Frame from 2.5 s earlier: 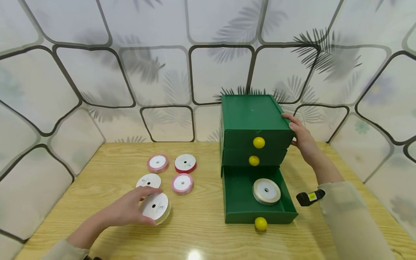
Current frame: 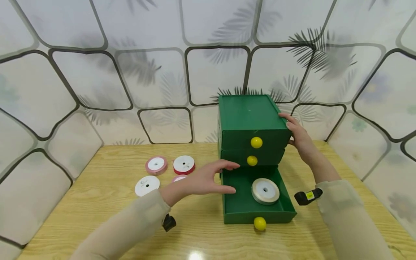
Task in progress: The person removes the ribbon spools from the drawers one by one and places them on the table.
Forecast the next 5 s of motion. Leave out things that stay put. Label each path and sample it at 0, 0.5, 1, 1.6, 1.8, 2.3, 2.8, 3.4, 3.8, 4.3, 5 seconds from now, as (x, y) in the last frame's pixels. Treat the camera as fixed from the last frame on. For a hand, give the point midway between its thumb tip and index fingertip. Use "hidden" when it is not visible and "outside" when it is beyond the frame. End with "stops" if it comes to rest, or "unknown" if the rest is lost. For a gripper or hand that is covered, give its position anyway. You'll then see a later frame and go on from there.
cream ribbon spool: (265, 191) (265, 191) (265, 191) (266, 191) (266, 191) (266, 192) (267, 190) (256, 185) (236, 180) (205, 188) (179, 203)
left hand: (236, 178) (255, 183) (266, 189) (268, 189) (267, 190) (265, 191) (267, 189) (257, 185) (237, 181) (206, 188) (181, 203)

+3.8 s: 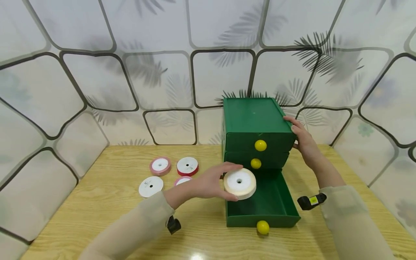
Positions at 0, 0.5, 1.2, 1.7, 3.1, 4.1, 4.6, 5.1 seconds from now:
cream ribbon spool: (240, 183) (209, 189) (183, 204) (181, 211) stops
left hand: (240, 183) (209, 189) (184, 204) (183, 211) (203, 205) (243, 239) (256, 237) (267, 235)

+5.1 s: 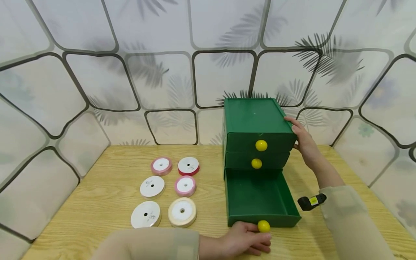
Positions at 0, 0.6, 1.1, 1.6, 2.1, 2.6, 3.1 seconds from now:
green drawer with yellow knob: (260, 201) (260, 200) (259, 193) (256, 184) (254, 179) (253, 176) (252, 175)
left hand: (268, 234) (268, 228) (265, 215) (260, 196) (257, 185) (255, 180) (255, 179)

